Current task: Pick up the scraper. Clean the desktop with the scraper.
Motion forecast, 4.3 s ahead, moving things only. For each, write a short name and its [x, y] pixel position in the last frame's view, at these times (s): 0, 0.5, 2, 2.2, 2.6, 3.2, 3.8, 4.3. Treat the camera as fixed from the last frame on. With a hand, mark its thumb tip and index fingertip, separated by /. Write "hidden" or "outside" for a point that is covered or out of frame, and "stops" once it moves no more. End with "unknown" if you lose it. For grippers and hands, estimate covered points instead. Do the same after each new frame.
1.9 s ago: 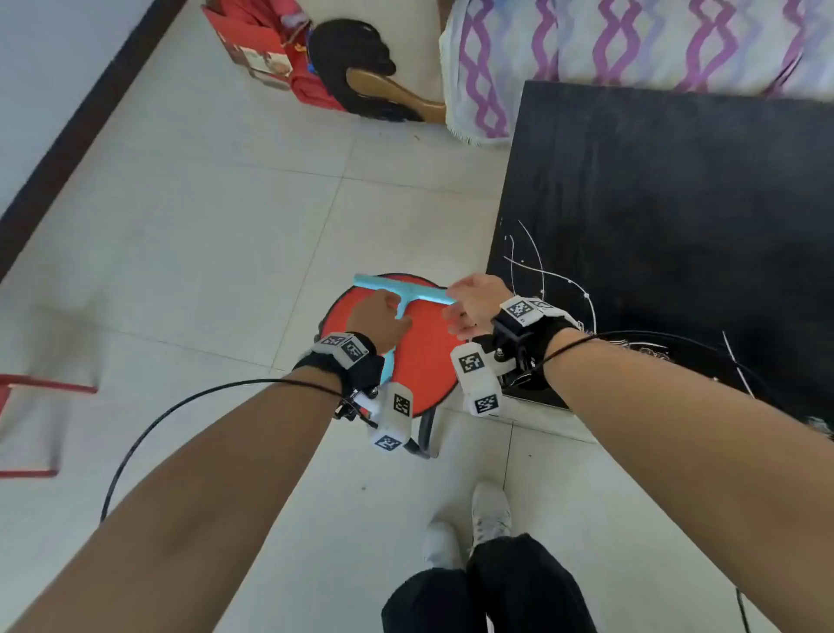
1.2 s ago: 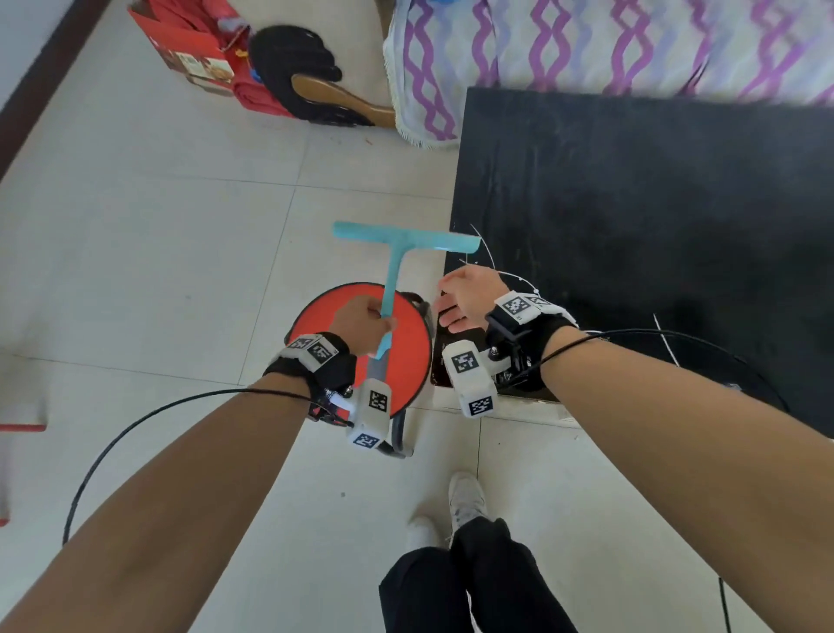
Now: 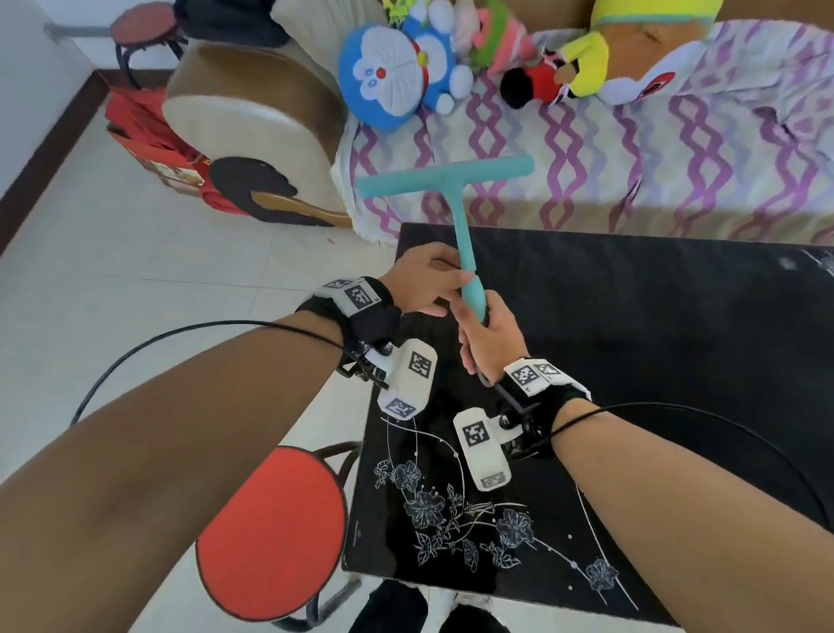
light blue T-shaped scraper: [463, 232] [455, 269] [439, 249] [438, 253] [438, 273] [434, 317] [425, 374] [417, 432]
left hand: [470, 273]/[466, 263] [423, 312]/[426, 295] [400, 327]/[408, 271] [401, 327]/[405, 267] [400, 328]/[395, 264] [395, 386]/[383, 342] [385, 421]/[369, 377] [368, 501]/[355, 424]
right hand: [455, 299]/[463, 312] [451, 298]/[460, 286] [437, 268]/[442, 250] [437, 275]/[441, 255] [438, 299]/[442, 277] [431, 344]/[438, 321] [421, 408]/[431, 379] [414, 470]/[423, 437]

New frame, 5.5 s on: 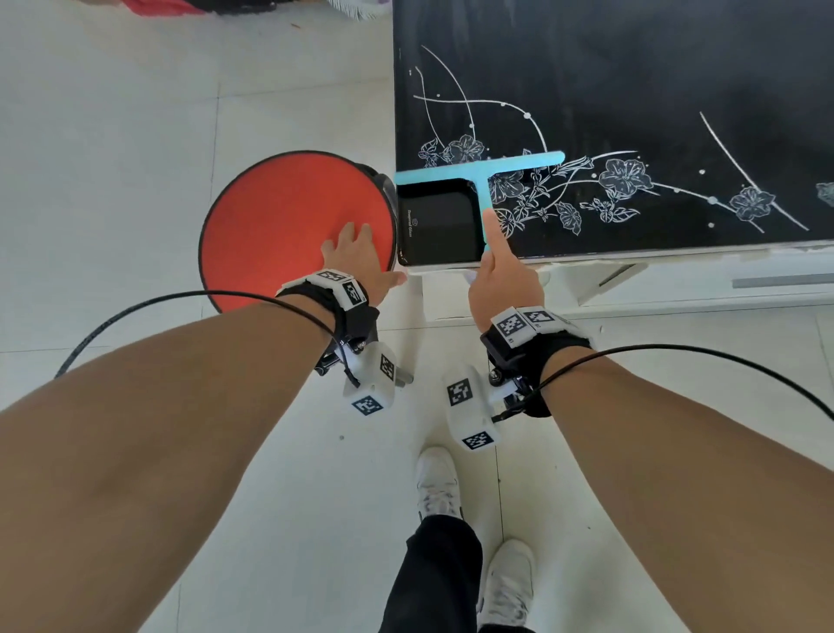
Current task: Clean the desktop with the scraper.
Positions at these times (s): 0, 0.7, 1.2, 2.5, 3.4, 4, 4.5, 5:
light blue T-shaped scraper: [483, 197] [519, 285] [602, 181] outside outside outside outside outside
left hand: [403, 272]/[363, 225] [392, 335]/[388, 305] [438, 220]/[434, 240] outside outside outside outside [495, 63]/outside
right hand: [488, 252]/[492, 208] [551, 328]/[530, 278] [658, 228]/[613, 175] outside outside outside outside outside/[555, 37]

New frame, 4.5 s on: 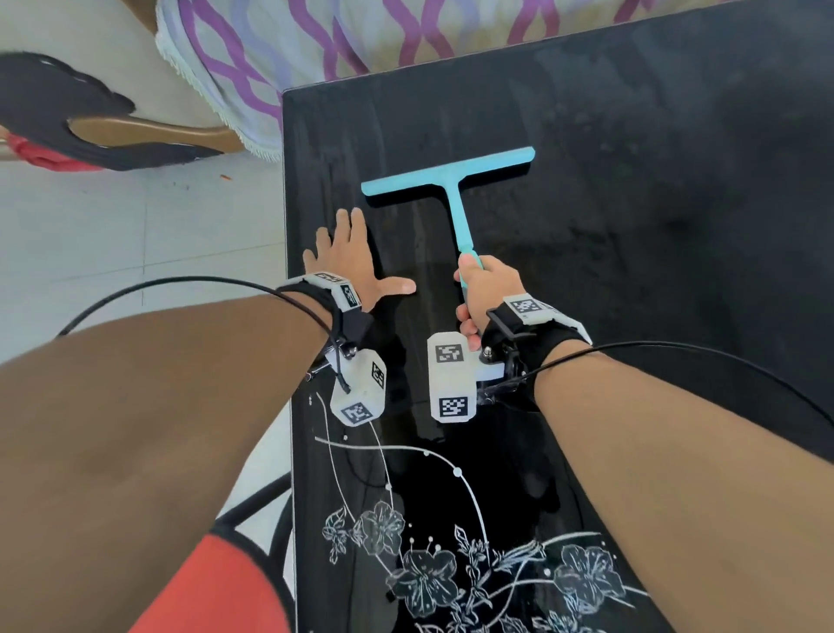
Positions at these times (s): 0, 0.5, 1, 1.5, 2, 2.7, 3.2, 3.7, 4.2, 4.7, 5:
light blue T-shaped scraper: [457, 213] [485, 324] [502, 426] [514, 550] outside outside outside hidden outside [622, 125] [587, 82]
left hand: [417, 284]/[356, 209] [412, 397]/[368, 290] [420, 558]/[388, 406] outside/[396, 523] outside outside outside outside [612, 361]/[574, 269] [490, 238]/[490, 198] [483, 229]/[465, 160]
right hand: [467, 253]/[456, 278] [484, 366]/[480, 399] [514, 484]/[507, 494] [528, 613]/[519, 613] outside outside outside unknown

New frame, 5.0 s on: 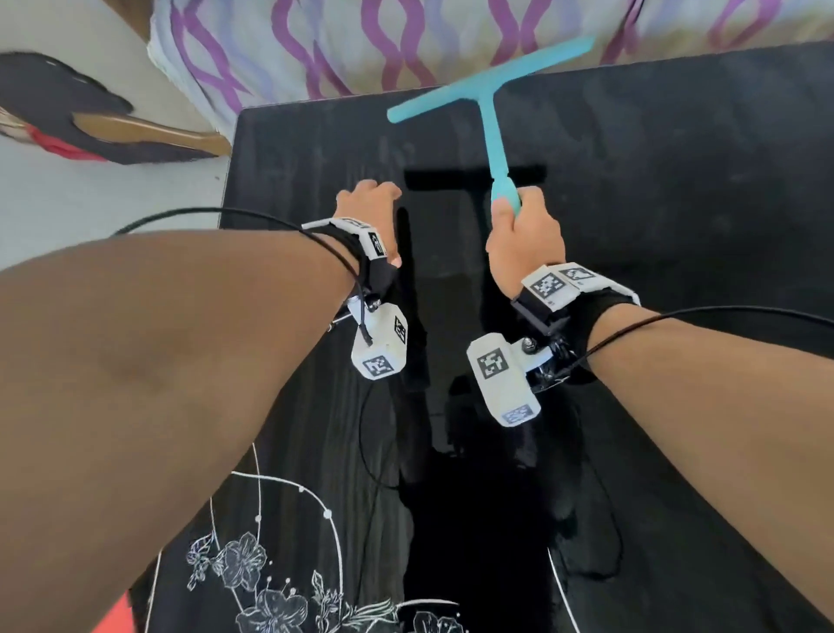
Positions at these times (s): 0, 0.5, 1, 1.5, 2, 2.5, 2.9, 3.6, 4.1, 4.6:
light blue T-shaped scraper: [493, 134] [470, 108] [466, 112] [470, 178] [479, 247] [490, 333] [507, 427] [513, 578] outside outside
left hand: [397, 268]/[391, 196] [393, 267]/[386, 182] [395, 269]/[387, 181] [398, 252]/[371, 148] [401, 262]/[361, 195] [406, 361]/[362, 286] [408, 533]/[374, 380] outside/[368, 518] outside/[359, 594] outside
right hand: [503, 199]/[503, 207] [485, 158]/[482, 118] [478, 160]/[478, 123] [477, 237]/[482, 193] [483, 315]/[491, 262] [493, 414]/[504, 350] [509, 508]/[524, 444] outside/[533, 594] outside outside

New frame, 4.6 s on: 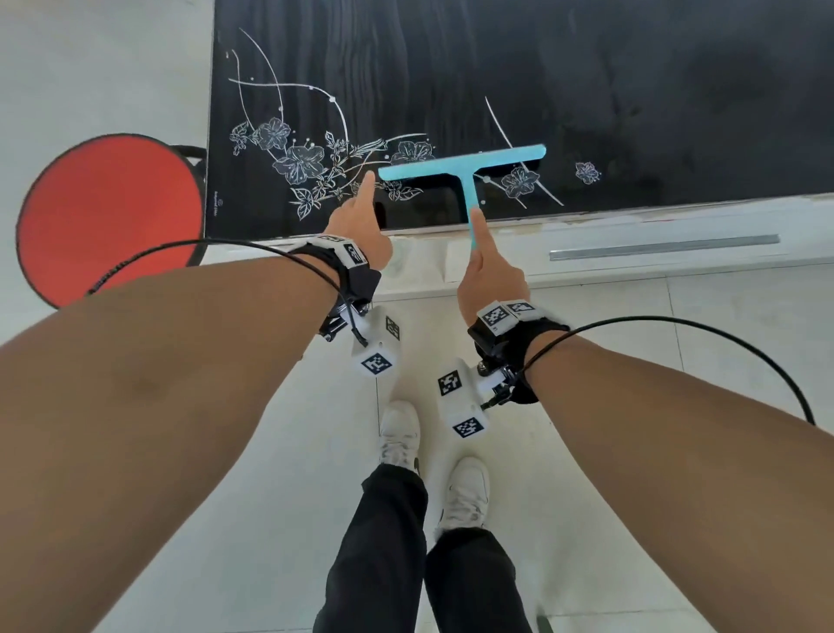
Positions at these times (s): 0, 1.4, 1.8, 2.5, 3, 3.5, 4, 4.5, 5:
light blue T-shaped scraper: [469, 193] outside outside outside outside outside outside outside outside
left hand: [375, 239]/[367, 172] [413, 40]/[404, 53] outside outside outside outside outside outside outside
right hand: [477, 254]/[481, 207] [636, 34]/[618, 52] outside outside outside outside outside outside outside

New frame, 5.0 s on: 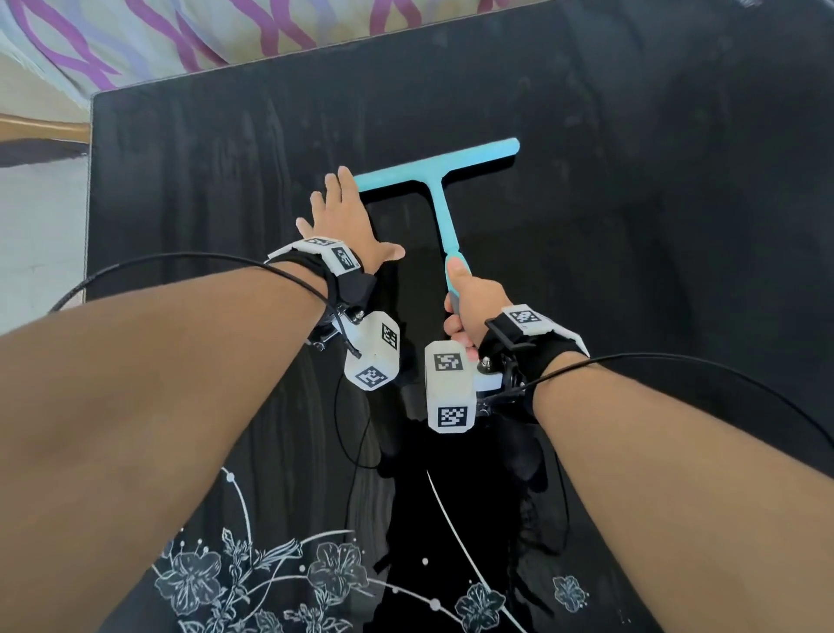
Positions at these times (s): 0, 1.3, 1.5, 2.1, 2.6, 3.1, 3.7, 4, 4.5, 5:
light blue T-shaped scraper: [442, 211] [505, 497] [511, 528] outside outside outside outside outside [757, 255] [609, 87]
left hand: [401, 249]/[339, 169] [439, 596]/[387, 453] [438, 602]/[388, 469] outside/[399, 621] outside outside outside outside [566, 327]/[547, 260] [490, 184]/[487, 138]
right hand: [449, 254]/[446, 307] [506, 530]/[510, 591] [507, 557]/[509, 620] outside outside outside outside outside [810, 319]/outside [630, 143]/[628, 179]

